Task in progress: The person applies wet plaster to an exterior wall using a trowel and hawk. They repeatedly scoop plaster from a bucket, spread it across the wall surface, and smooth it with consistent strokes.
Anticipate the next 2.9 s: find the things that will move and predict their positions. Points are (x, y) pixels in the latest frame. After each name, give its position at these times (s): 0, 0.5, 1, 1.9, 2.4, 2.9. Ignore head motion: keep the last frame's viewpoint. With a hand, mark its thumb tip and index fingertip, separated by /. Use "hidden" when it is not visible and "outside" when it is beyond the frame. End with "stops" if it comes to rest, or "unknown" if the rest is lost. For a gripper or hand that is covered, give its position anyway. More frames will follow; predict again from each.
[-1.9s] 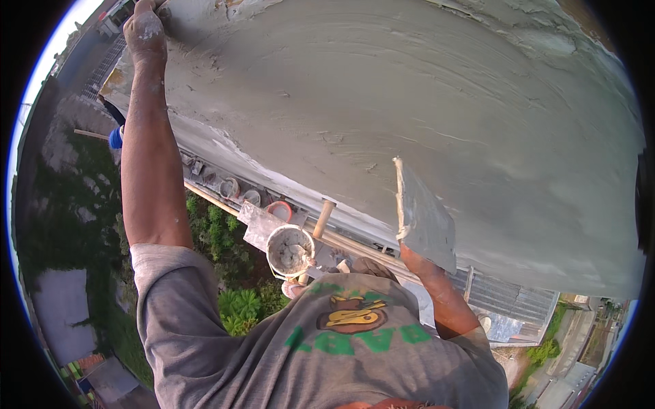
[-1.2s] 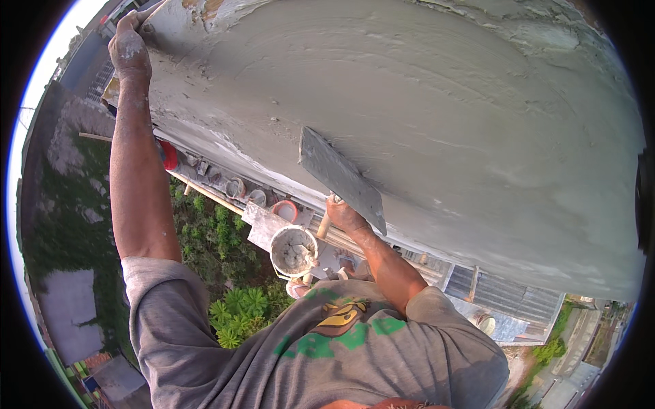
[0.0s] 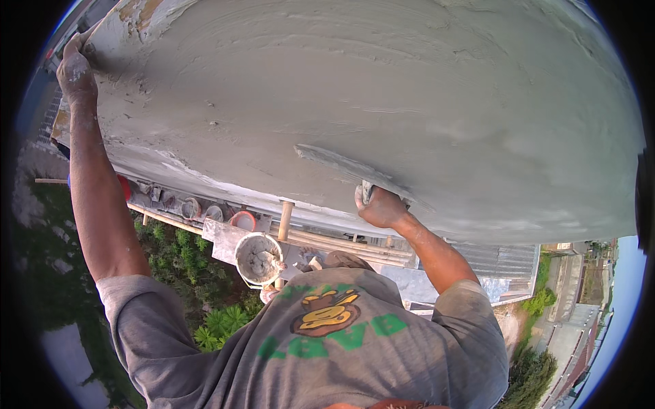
rectangular steel plastering trowel: (358, 174) (448, 181) (303, 170) (349, 221) (361, 189) (389, 204)
right hand: (361, 200)/(364, 201) (439, 214)/(440, 210) (305, 191)/(305, 185) (356, 233)/(354, 226) (367, 213)/(370, 209) (387, 223)/(388, 214)

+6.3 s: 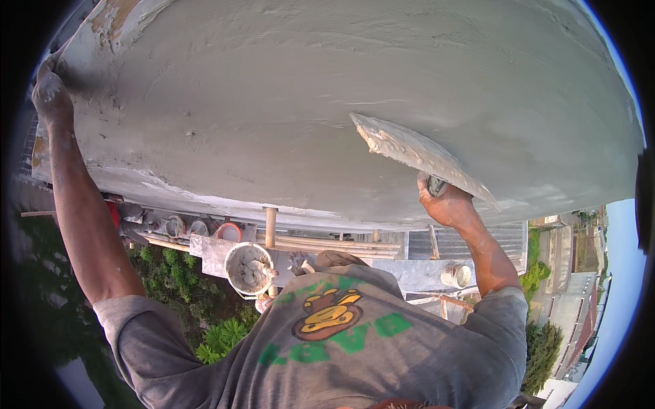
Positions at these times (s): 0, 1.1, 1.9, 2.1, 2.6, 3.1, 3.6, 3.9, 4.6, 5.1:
rectangular steel plastering trowel: (422, 158) (201, 169) (489, 164) (386, 184) (410, 125) (517, 164) (322, 128) (439, 148) (472, 170) (278, 149)
right hand: (426, 185)/(427, 178) (201, 190)/(201, 187) (423, 190)/(427, 188) (393, 206)/(402, 192) (439, 173)/(445, 174) (437, 191)/(448, 193) (318, 165)/(325, 157) (420, 181)/(426, 173) (430, 185)/(442, 176) (286, 180)/(288, 165)

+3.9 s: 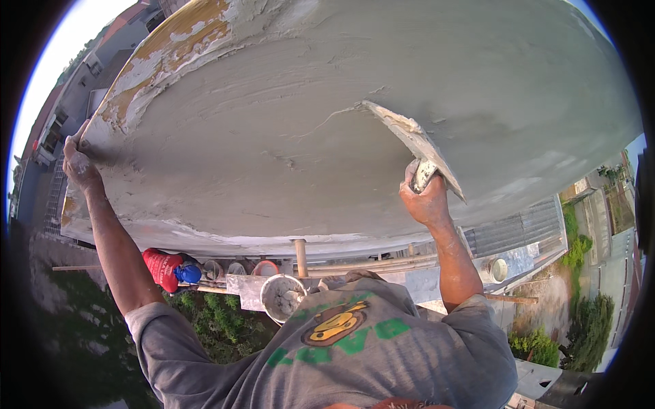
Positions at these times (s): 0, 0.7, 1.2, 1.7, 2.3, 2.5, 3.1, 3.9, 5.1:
rectangular steel plastering trowel: (417, 147) (447, 159) (275, 184) (407, 133) (226, 187) (247, 182) (472, 118) (199, 151) (275, 106)
right hand: (407, 183)/(410, 175) (412, 184)/(419, 173) (286, 209)/(286, 195) (422, 179)/(427, 168) (230, 214)/(231, 204) (253, 210)/(252, 199) (424, 168)/(436, 162) (208, 189)/(211, 179) (232, 182)/(246, 185)

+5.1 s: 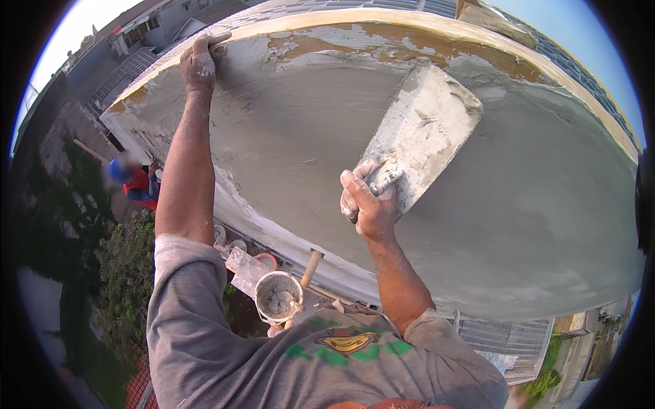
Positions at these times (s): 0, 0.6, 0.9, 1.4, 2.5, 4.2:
rectangular steel plastering trowel: (417, 138) (301, 150) (325, 136) (347, 137) (448, 190) (339, 163)
right hand: (346, 175)/(356, 184) (266, 180)/(275, 185) (279, 171)/(290, 176) (277, 172)/(282, 178) (345, 204)/(359, 199) (318, 197)/(324, 196)

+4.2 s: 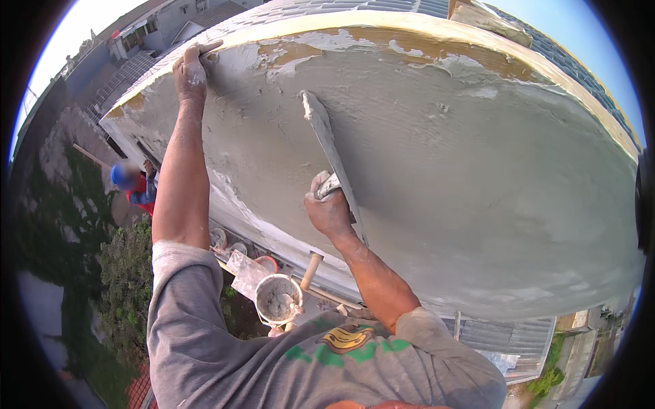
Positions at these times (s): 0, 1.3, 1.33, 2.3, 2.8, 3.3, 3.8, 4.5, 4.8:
rectangular steel plastering trowel: (334, 164) (363, 150) (381, 149) (430, 153) (517, 208) (421, 197) (494, 127) (478, 171) (534, 203)
right hand: (313, 197)/(318, 196) (332, 190)/(337, 189) (342, 191)/(348, 191) (369, 225)/(375, 219) (472, 229)/(475, 223) (412, 226)/(417, 220) (470, 197)/(488, 187) (424, 218)/(437, 223) (469, 223)/(483, 223)

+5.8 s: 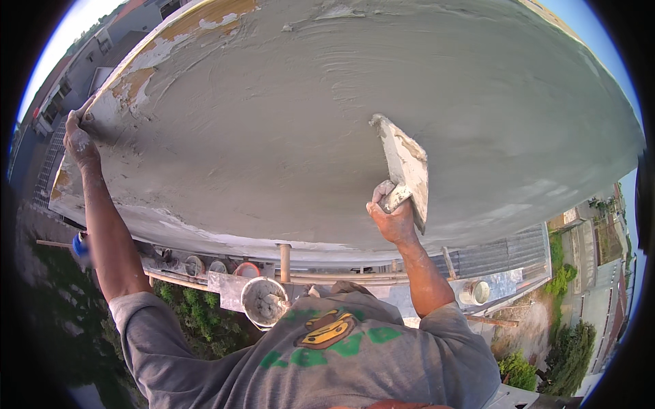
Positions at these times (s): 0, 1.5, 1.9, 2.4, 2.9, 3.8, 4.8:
rectangular steel plastering trowel: (404, 172) (418, 170) (596, 126) (336, 172) (378, 203) (295, 174) (226, 202)
left hand: (72, 111)/(86, 101) (76, 108)/(92, 94) (76, 109)/(90, 94) (75, 108)/(87, 98) (74, 110)/(89, 101) (90, 103)/(106, 93) (75, 111)/(94, 97)
right hand: (370, 204)/(378, 201) (428, 194)/(429, 185) (534, 158)/(539, 154) (342, 203)/(342, 195) (342, 219)/(344, 216) (306, 215)/(309, 207) (232, 226)/(232, 218)

